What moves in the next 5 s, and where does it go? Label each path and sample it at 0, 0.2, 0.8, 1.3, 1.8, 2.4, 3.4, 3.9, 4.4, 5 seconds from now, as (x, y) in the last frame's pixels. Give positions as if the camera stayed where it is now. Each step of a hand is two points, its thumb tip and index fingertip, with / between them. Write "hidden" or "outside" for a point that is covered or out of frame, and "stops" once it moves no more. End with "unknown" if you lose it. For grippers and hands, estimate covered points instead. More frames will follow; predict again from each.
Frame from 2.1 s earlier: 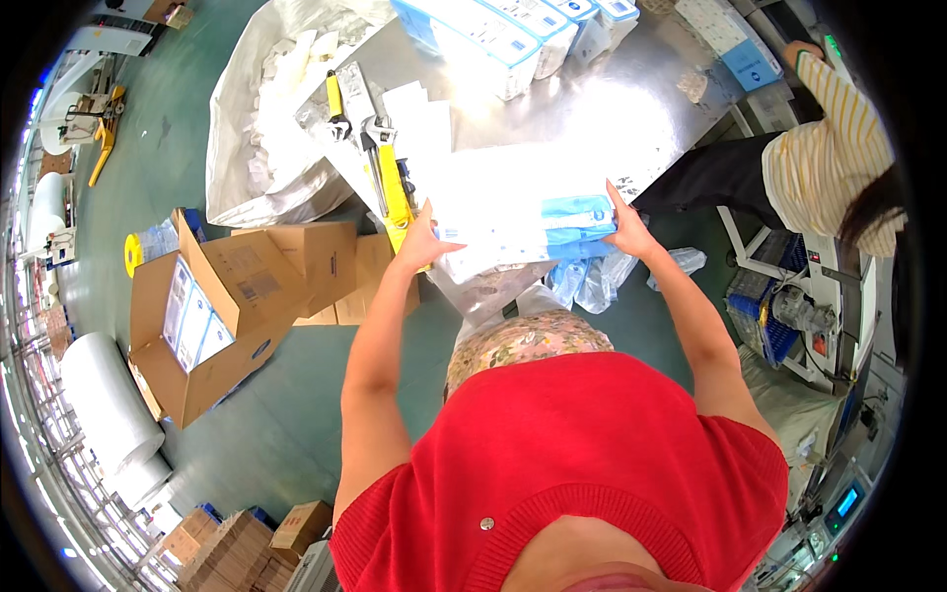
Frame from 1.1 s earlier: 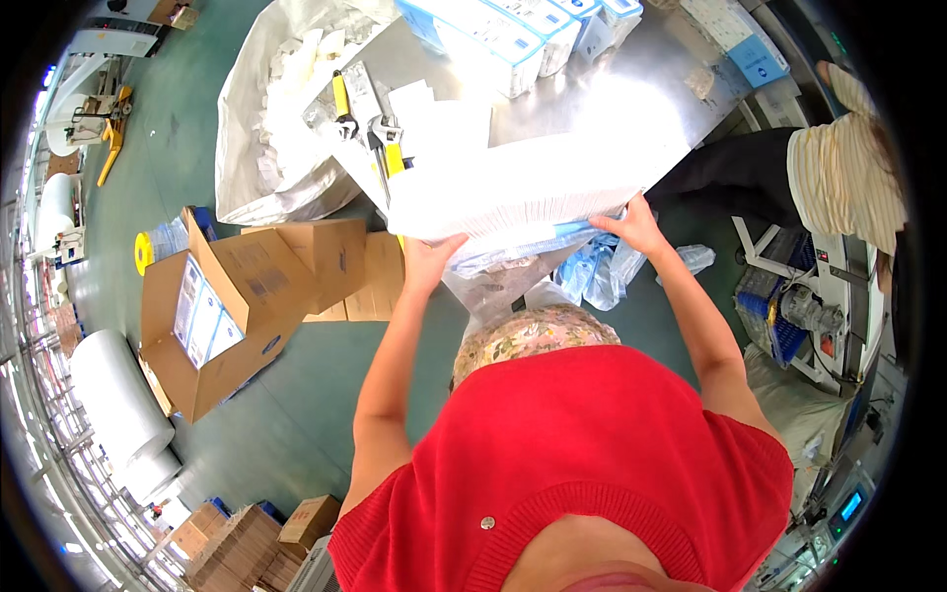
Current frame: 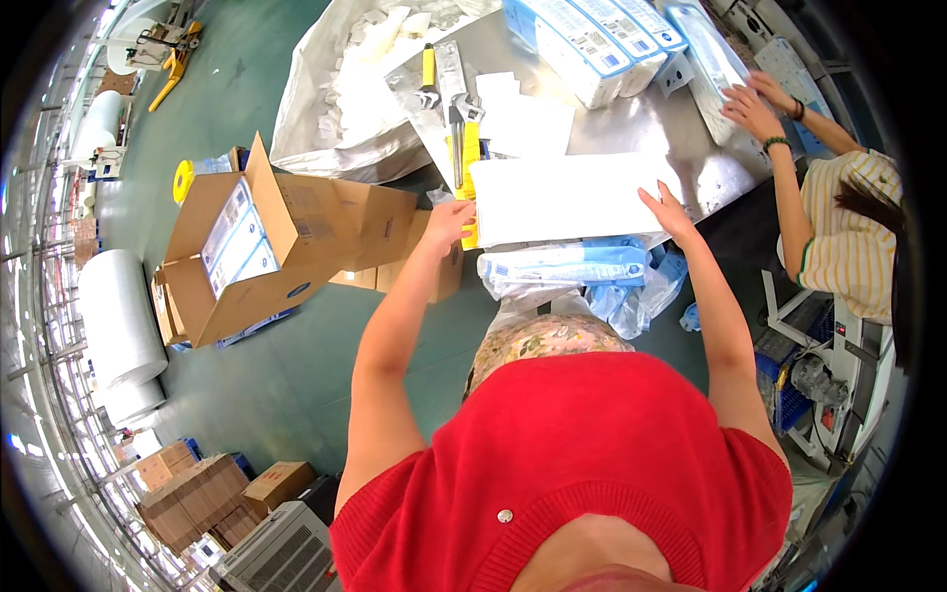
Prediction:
white folded paper towel: hidden (477, 202) (467, 204) (431, 200) (382, 174) (479, 100) (528, 122) stops
left hand: (475, 207)/(478, 206) (475, 198)/(478, 199) (455, 194)/(447, 195) (399, 189)/(398, 185) (349, 166)/(357, 157) (453, 89)/(455, 82) (492, 196)/(491, 200) (512, 195)/(500, 184) (499, 191)/(482, 179) (553, 195)/(544, 167)
right hand: (639, 190)/(647, 181) (638, 190)/(648, 184) (640, 191)/(654, 191) (639, 191)/(649, 190) (635, 189)/(643, 189) (634, 192)/(641, 192) (667, 179)/(655, 186) (677, 182)/(666, 189) (668, 190)/(666, 195) (651, 194)/(649, 191)

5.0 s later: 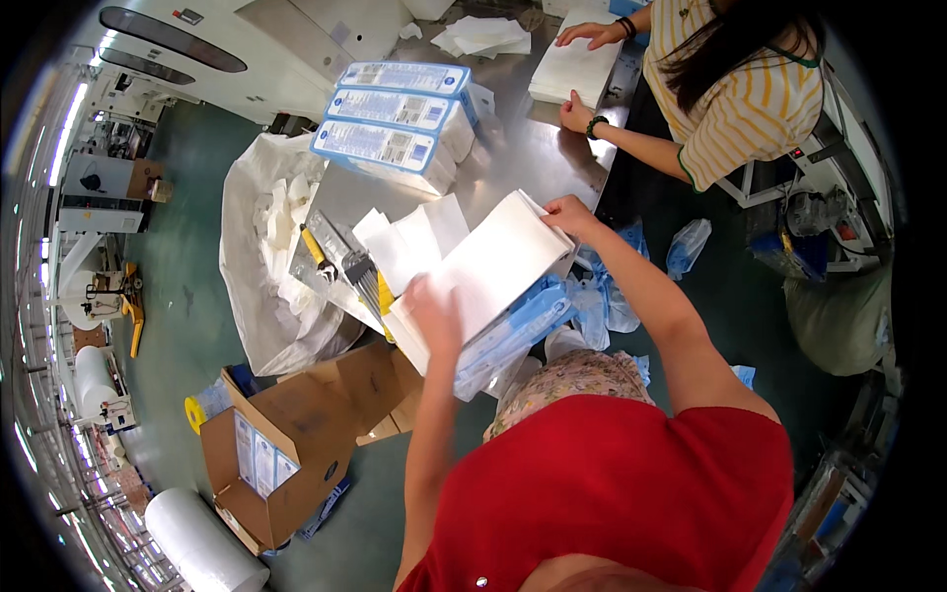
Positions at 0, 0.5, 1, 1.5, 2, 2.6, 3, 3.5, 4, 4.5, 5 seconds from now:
long stack of white paper towels: (479, 277) (470, 285) (472, 280) (460, 290) (462, 282) (457, 266) (442, 270) (435, 294) (471, 284) (481, 272) (472, 279)
white folded paper towel: (543, 219) (567, 206) (576, 190) hidden hidden hidden hidden hidden hidden hidden hidden
left hand: (457, 294)/(433, 279) (561, 268)/(556, 246) (563, 273)/(559, 245) (564, 265)/(559, 241) (564, 240)/(561, 221) (588, 245)/(575, 208) (579, 236)/(576, 214) (565, 230)/(560, 210) (393, 348)/(382, 354) (422, 311)/(423, 319) (438, 305)/(421, 302)
right hand: (543, 220)/(541, 216) (594, 194)/(599, 195) (589, 190)/(593, 187) (507, 204)/(501, 191) (550, 222)/(537, 219) (418, 158)/(399, 166) (330, 126)/(306, 122) (262, 154)/(240, 150) (487, 196)/(491, 181) (527, 199)/(532, 212) (506, 239)/(514, 228)

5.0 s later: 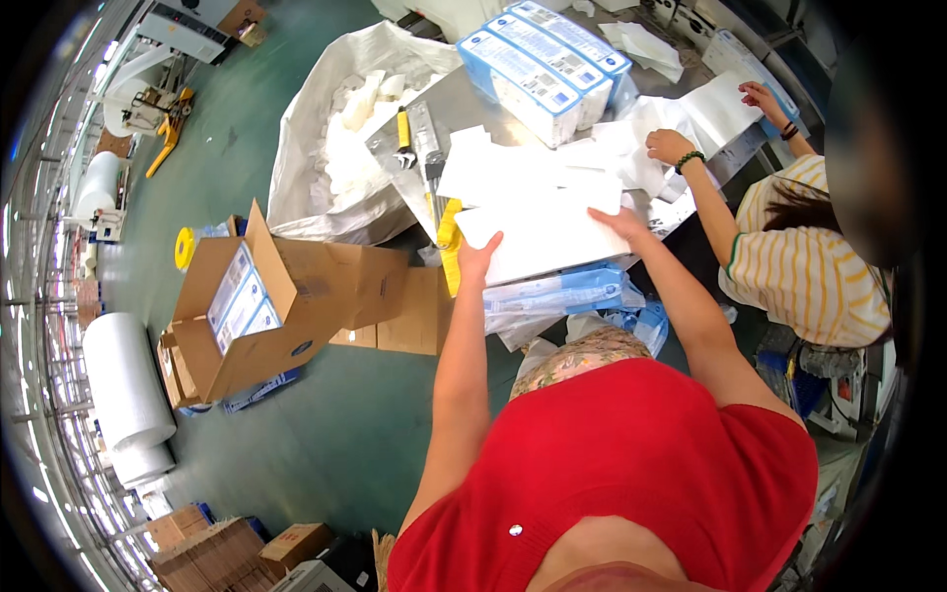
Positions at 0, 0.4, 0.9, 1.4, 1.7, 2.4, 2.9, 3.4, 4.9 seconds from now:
left hand: (500, 236)/(481, 228) (502, 274)/(477, 251) (498, 269)/(479, 247) (503, 267)/(486, 248) (506, 265)/(490, 246) (500, 254)/(480, 236) (515, 243)/(469, 223) (514, 239)/(469, 221) (628, 231)/(618, 224)
right hand: (590, 212)/(596, 209) (607, 244)/(608, 215) (620, 230)/(631, 187) (617, 230)/(621, 173) (609, 232)/(605, 204) (609, 211)/(620, 202) (602, 216)/(617, 195) (598, 219)/(623, 198) (591, 149)/(592, 176)

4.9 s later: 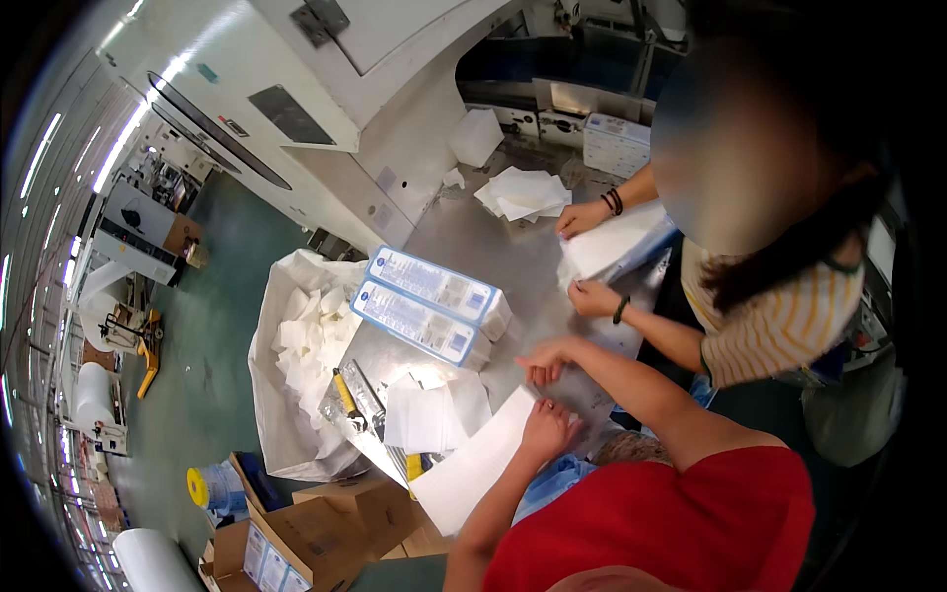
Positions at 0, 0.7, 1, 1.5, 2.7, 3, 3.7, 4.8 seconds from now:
long stack of white paper towels: (476, 465) (496, 460) (506, 447) (505, 449) (483, 458) (483, 459) (508, 446) (498, 450)
small stack of white paper towels: (475, 136) (473, 137) (475, 139) (474, 140) (523, 290) (592, 376) (581, 381) (564, 385)
left hand: (576, 419)/(565, 416) (562, 450)/(562, 436) (556, 445)/(556, 430) (556, 445)/(557, 429) (587, 443)/(574, 416) (586, 445)/(576, 420) (584, 438)/(575, 413) (419, 500)/(420, 505)
right hand: (513, 355)/(526, 376) (486, 126)/(481, 122) (478, 137)/(471, 130) (477, 131)/(472, 130) (568, 265)/(552, 246) (582, 356)/(571, 362) (562, 379)/(551, 385) (546, 396)/(566, 376)

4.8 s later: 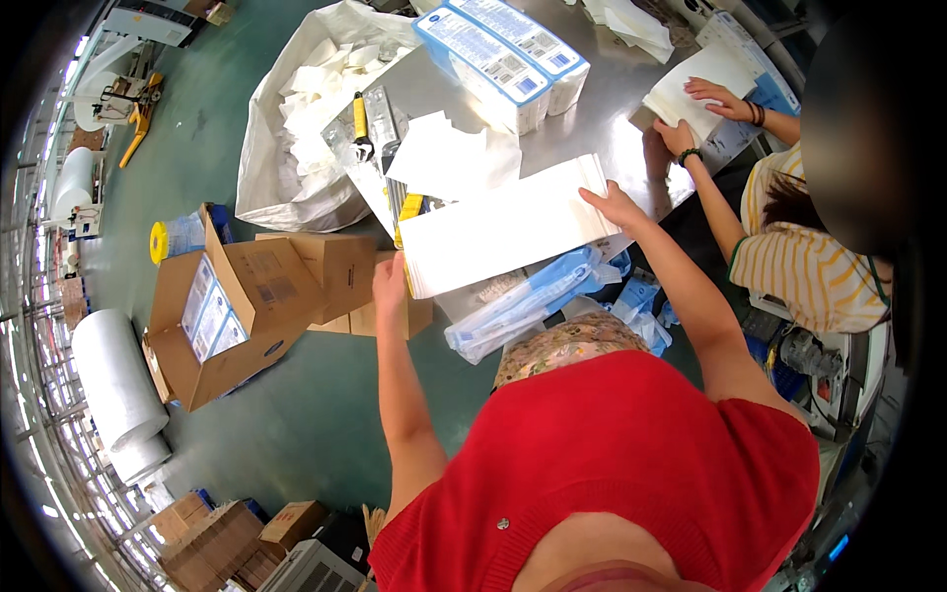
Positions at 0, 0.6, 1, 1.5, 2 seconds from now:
long stack of white paper towels: (507, 226) (506, 220) (526, 213) (532, 226) (753, 438)
left hand: (401, 253)/(398, 262) (467, 250)/(435, 229) (462, 265)/(444, 241) (479, 266)/(454, 228) (719, 426)/(743, 396)
right hand: (582, 193)/(601, 191) (573, 213)/(592, 189) (610, 237)/(636, 189) (597, 249)/(605, 213) (749, 460)/(793, 448)

